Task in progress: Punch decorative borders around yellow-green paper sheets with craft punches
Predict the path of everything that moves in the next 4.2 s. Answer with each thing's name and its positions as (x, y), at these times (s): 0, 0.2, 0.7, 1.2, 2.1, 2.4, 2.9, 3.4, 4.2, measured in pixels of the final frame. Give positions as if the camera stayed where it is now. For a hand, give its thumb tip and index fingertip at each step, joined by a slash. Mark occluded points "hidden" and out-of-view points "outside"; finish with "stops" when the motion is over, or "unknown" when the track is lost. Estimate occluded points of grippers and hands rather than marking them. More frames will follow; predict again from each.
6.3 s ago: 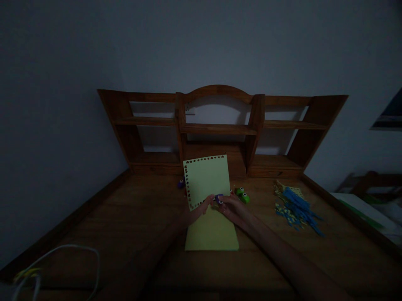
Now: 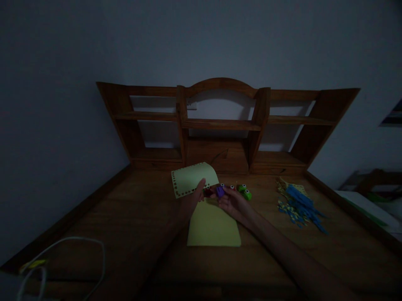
yellow-green sheet with punched border: (193, 178) (192, 179) (192, 179) (191, 179) (200, 189) stops
purple craft punch: (220, 191) (221, 193) (218, 204) (221, 192) (223, 189) (221, 191) (221, 191) (220, 191) (229, 190)
right hand: (224, 189)/(216, 190) (225, 189)/(219, 190) (218, 207)/(214, 199) (220, 200)/(217, 193) (228, 187)/(222, 184) (225, 190)/(220, 186) (224, 191)/(220, 186) (224, 190)/(219, 185) (233, 190)/(225, 183)

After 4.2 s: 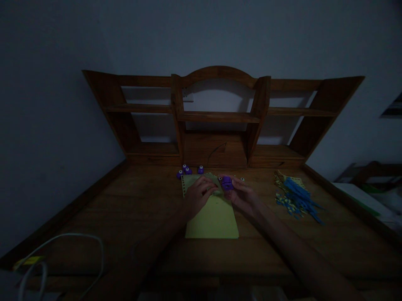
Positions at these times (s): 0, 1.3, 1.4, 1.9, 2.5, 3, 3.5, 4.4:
purple craft punch: (227, 183) (216, 187) (216, 187) (215, 187) (215, 188) (214, 191) (214, 191) (214, 194)
left hand: (216, 189)/(217, 189) (217, 194)/(219, 180) (217, 193)/(219, 181) (217, 193)/(218, 183) (219, 196)/(220, 182) (218, 197)/(220, 184) (220, 198)/(221, 185) (220, 200)/(221, 187)
right hand: (231, 183)/(223, 176) (220, 189)/(218, 180) (220, 189)/(217, 180) (220, 189)/(216, 183) (220, 191)/(216, 184) (218, 193)/(214, 188) (219, 192)/(215, 189) (219, 195)/(214, 191)

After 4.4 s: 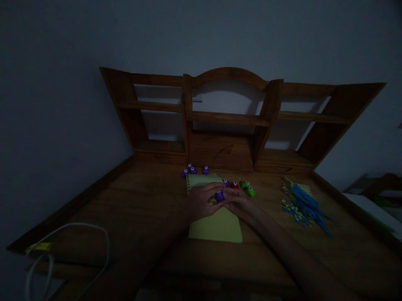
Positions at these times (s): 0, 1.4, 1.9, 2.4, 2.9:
yellow-green sheet with punched border: (203, 182) (206, 185) (207, 181) (220, 186) (227, 176)
purple craft punch: (219, 196) (235, 172) hidden hidden hidden
left hand: (225, 202)/(227, 189) (196, 178)/(192, 169) (200, 174)/(198, 172) (207, 175)/(206, 174) (217, 186)/(220, 192)
right hand: (224, 197)/(219, 192) (236, 175)/(235, 171) (237, 176)/(235, 171) (237, 191)/(231, 191) (242, 184)/(234, 187)

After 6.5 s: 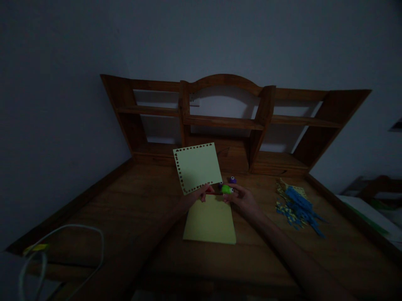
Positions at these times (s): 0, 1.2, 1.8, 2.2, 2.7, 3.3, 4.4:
yellow-green sheet with punched border: (198, 167) (198, 168) (199, 169) (199, 168) (201, 169) (209, 172) (207, 175)
green craft punch: (227, 190) (227, 190) (228, 191) (228, 191) (225, 198) (222, 197) (219, 197)
left hand: (208, 185)/(213, 192) (208, 186)/(214, 190) (208, 186)/(214, 192) (208, 186)/(214, 192) (207, 185)/(204, 201) (212, 186)/(206, 205) (211, 188)/(210, 204)
right hand: (225, 197)/(224, 186) (226, 196)/(226, 185) (225, 199)/(225, 185) (225, 201)/(224, 186) (224, 209)/(219, 190) (221, 208)/(217, 195) (216, 208)/(216, 196)

